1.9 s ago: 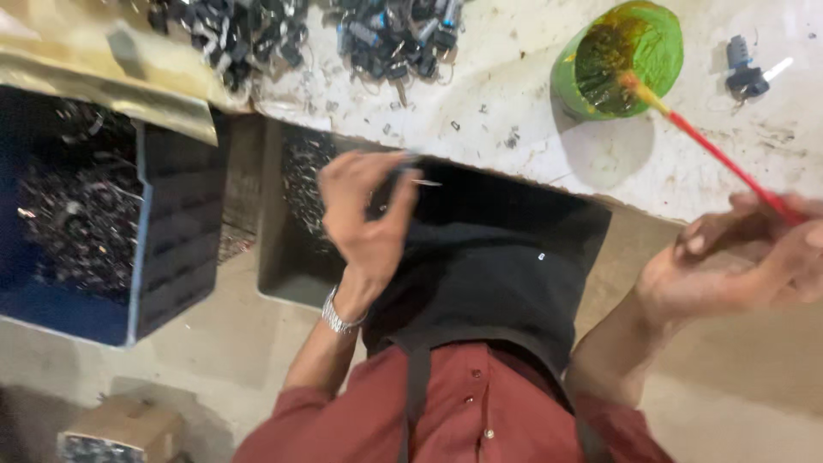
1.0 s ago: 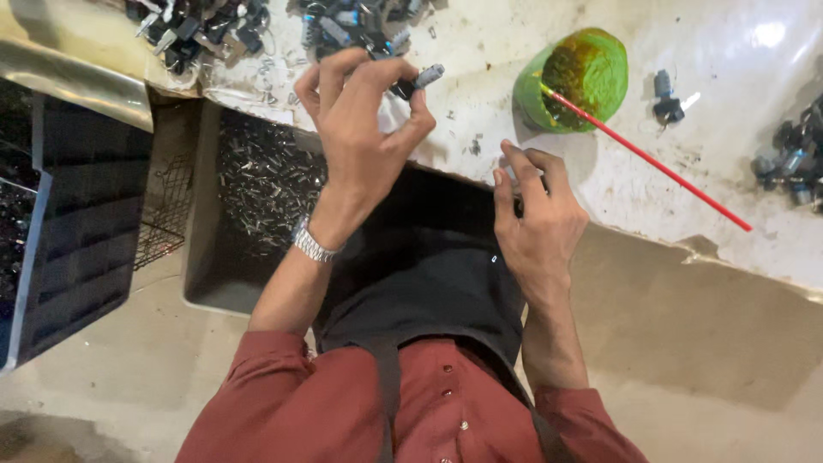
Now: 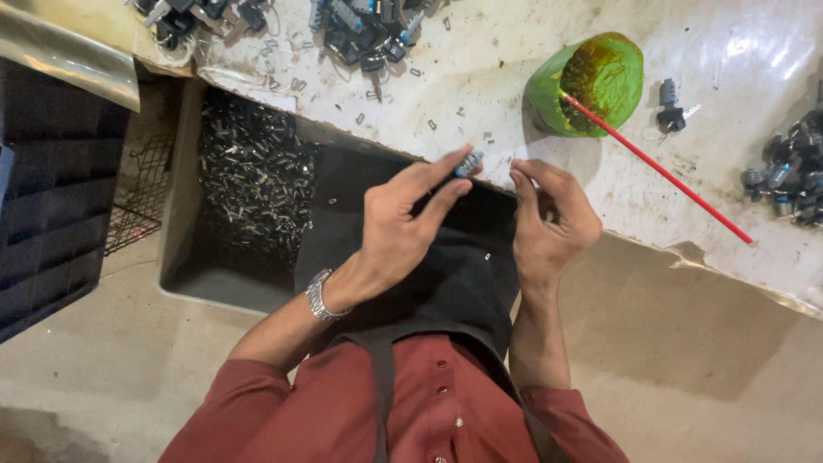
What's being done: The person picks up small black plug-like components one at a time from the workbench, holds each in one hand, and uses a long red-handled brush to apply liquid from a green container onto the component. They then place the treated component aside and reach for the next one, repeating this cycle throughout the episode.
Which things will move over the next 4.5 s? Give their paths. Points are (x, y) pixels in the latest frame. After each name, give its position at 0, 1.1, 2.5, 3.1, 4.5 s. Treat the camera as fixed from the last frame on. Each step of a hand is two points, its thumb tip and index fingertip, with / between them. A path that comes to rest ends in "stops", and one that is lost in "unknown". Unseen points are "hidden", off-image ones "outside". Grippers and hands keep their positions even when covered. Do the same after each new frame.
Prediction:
long red-handled brush: (657, 167) (657, 167) (651, 197) (640, 169) (640, 169)
small lock cylinder with black key: (464, 167) (505, 213) (445, 189) hidden hidden
small lock cylinder with black key: hidden hidden hidden (403, 77) (494, 217)
left hand: (463, 190)/(464, 152) (493, 225)/(499, 199) (446, 189)/(438, 163) (415, 79)/(405, 57) (493, 232)/(493, 202)
right hand: (512, 170)/(521, 162) (527, 199)/(539, 202) (691, 248)/(664, 227) (490, 208)/(519, 172) (510, 212)/(522, 210)

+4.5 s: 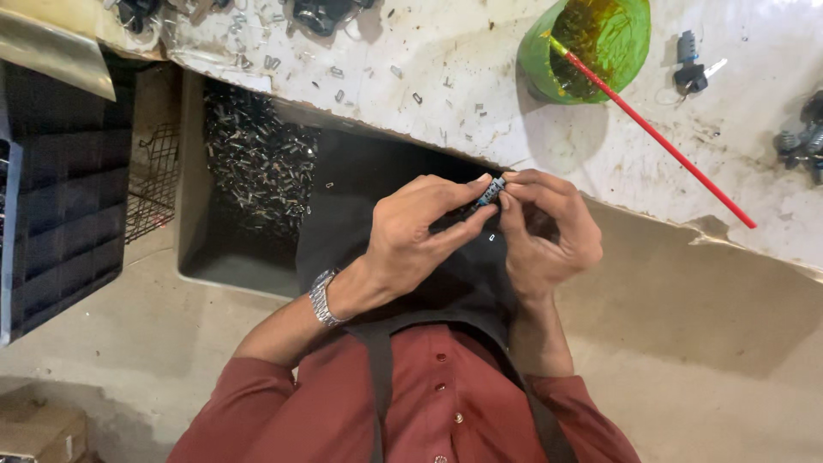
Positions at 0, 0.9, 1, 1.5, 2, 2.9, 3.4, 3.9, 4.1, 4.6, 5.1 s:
long red-handled brush: (651, 131) (648, 138) (623, 158) (627, 192) (622, 114) (648, 123) (648, 123) (648, 123) (648, 123) (648, 123) (599, 188)
small lock cylinder with black key: (487, 194) (449, 144) (456, 140) (475, 152) (315, 141) hidden hidden hidden hidden hidden hidden
small lock cylinder with black key: hidden hidden hidden hidden hidden (321, 50) (307, 61) (475, 185) (472, 187) (453, 176) (464, 155)
left hand: (486, 211)/(484, 178) (454, 158)/(449, 119) (461, 157)/(454, 117) (474, 169)/(469, 132) (341, 159)/(318, 125) (316, 65)/(302, 28) (332, 72)/(304, 52) (475, 194)/(461, 176) (467, 195)/(458, 182) (463, 187)/(450, 157) (463, 168)/(453, 136)
right hand: (506, 188)/(518, 185) (717, 160)/(666, 150) (697, 180)/(649, 172) (675, 221)/(641, 207) (655, 147)/(633, 138) (485, 158)/(489, 151) (490, 136)/(489, 124) (489, 187)/(498, 184) (483, 188)/(496, 188) (618, 155)/(616, 139) (642, 210)/(618, 191)

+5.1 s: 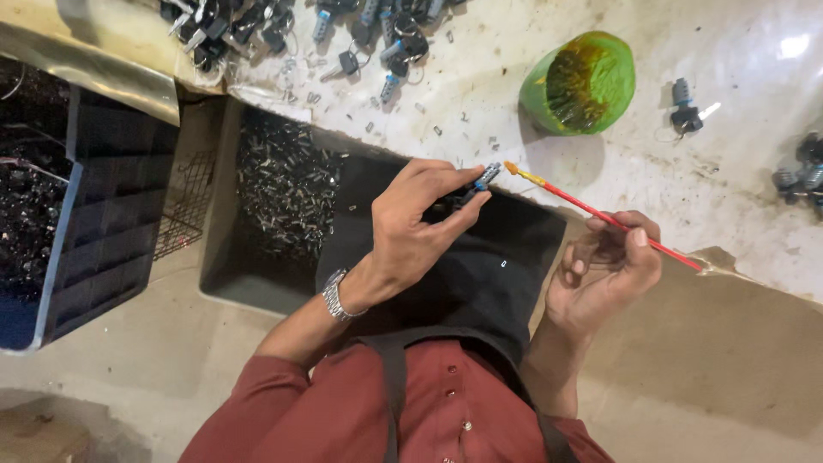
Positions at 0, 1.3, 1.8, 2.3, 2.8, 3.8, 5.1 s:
long red-handled brush: (604, 217) (647, 159) stops
small lock cylinder with black key: (390, 84) (377, 94) (466, 217) (484, 225) (494, 229) (490, 187) (460, 194)
left hand: (478, 195)/(470, 166) (387, 109)/(371, 90) (457, 200)/(483, 193) (472, 214)/(488, 213) (481, 234)/(488, 226) (481, 196)/(486, 176) (458, 185)/(468, 178)
right hand: (646, 239)/(623, 221) (473, 201)/(478, 164) (512, 217)/(517, 209) (503, 220)/(515, 215) (505, 233)/(518, 225) (506, 196)/(519, 184) (634, 178)/(637, 166)

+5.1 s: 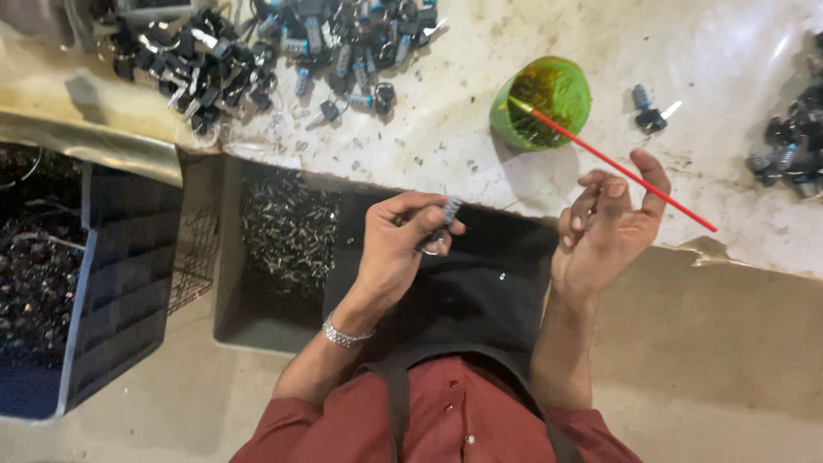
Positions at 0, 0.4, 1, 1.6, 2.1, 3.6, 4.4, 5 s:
long red-handled brush: (613, 163) (610, 191) (573, 232) (615, 166) (615, 166) (630, 167) (602, 209) (608, 165)
small lock cylinder with black key: (445, 217) (430, 201) (453, 212) hidden hidden hidden hidden hidden
small lock cylinder with black key: (370, 100) (370, 100) (370, 100) (370, 100) (351, 155) (459, 201) (464, 205) hidden
small lock cylinder with black key: hidden hidden hidden hidden (360, 71) (360, 71) (360, 71) (345, 102)
left hand: (442, 210)/(452, 201) (417, 187)/(438, 184) (439, 197)/(460, 195) (360, 140)/(357, 113) (357, 168)/(337, 148) (459, 217)/(452, 186) (460, 215)/(445, 190) (348, 117)/(332, 102)
right hand: (604, 184)/(605, 172) (668, 205)/(629, 198) (633, 242)/(608, 230) (522, 203)/(528, 206) (460, 200)/(462, 180) (657, 181)/(629, 172) (657, 231)/(630, 225) (493, 222)/(495, 212)

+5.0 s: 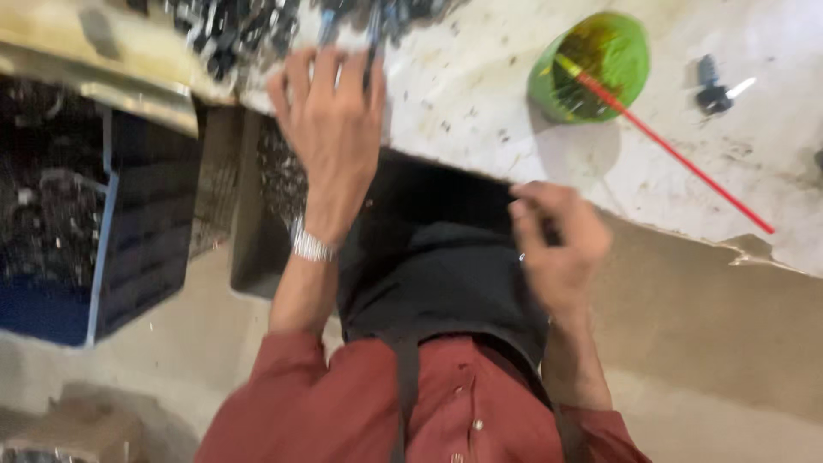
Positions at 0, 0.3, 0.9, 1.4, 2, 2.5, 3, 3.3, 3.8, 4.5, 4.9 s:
long red-handled brush: (665, 144) (665, 144) (665, 144) (665, 144) (657, 151) (614, 199) (663, 196) (657, 140) stops
small lock cylinder with black key: (373, 51) (376, 75) (505, 203) (469, 184) (488, 164) (495, 159) (489, 168) hidden hidden hidden hidden
small lock cylinder with black key: hidden hidden hidden hidden (393, 16) (393, 16) (393, 16) (393, 16) (379, 36) (502, 200) (521, 214)
left hand: (376, 69)/(360, 50) (372, 90)/(359, 64) (499, 223)/(493, 197) (471, 199)/(468, 171) (483, 181)/(479, 149) (495, 173)/(486, 144) (491, 179)/(483, 151) (373, 168)/(372, 140) (372, 74)/(398, 41) (499, 211)/(490, 183) (513, 230)/(508, 208)
right hand: (523, 199)/(527, 188) (468, 198)/(469, 164) (522, 204)/(531, 196) (642, 186)/(653, 177) (700, 171)/(664, 150) (663, 223)/(636, 208) (711, 228)/(678, 211) (645, 157)/(635, 148) (469, 185)/(470, 146) (528, 208)/(540, 210) (529, 214)/(547, 214)

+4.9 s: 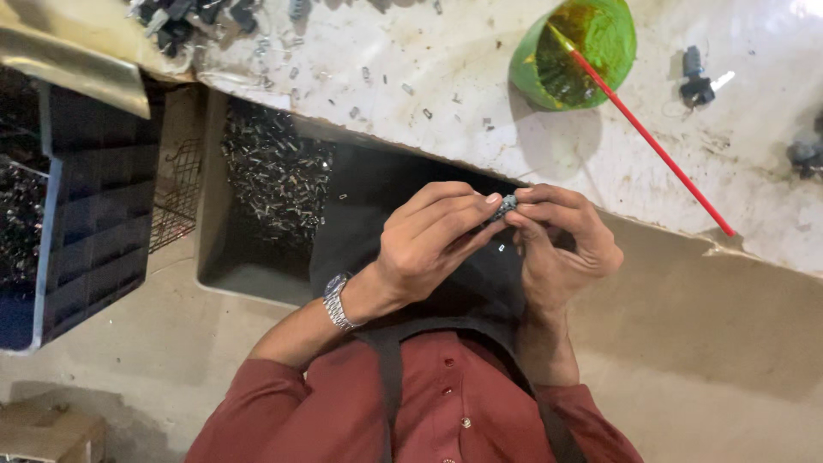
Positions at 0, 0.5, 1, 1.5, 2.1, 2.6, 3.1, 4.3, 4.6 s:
long red-handled brush: (640, 129) (640, 129) (631, 167) (624, 194) (663, 139) (669, 120) stops
small lock cylinder with black key: (504, 206) (501, 209) (454, 146) (464, 160) hidden hidden hidden hidden hidden
small lock cylinder with black key: hidden hidden hidden hidden hidden hidden (352, 0) (473, 161) (480, 175)
left hand: (496, 223)/(491, 200) (489, 213)/(486, 186) (459, 159)/(449, 126) (466, 174)/(458, 143) (393, 129)/(405, 120) (345, 54)/(360, 25) (346, 49)/(370, 0) (479, 185)/(482, 164) (482, 188)/(491, 168)
right hand: (511, 206)/(529, 206) (563, 193)/(573, 185) (686, 199)/(665, 179) (659, 228)/(642, 208) (624, 133)/(629, 121) (469, 184)/(493, 133) (511, 155)/(507, 139) (509, 179)/(509, 171) (509, 165)/(506, 151)

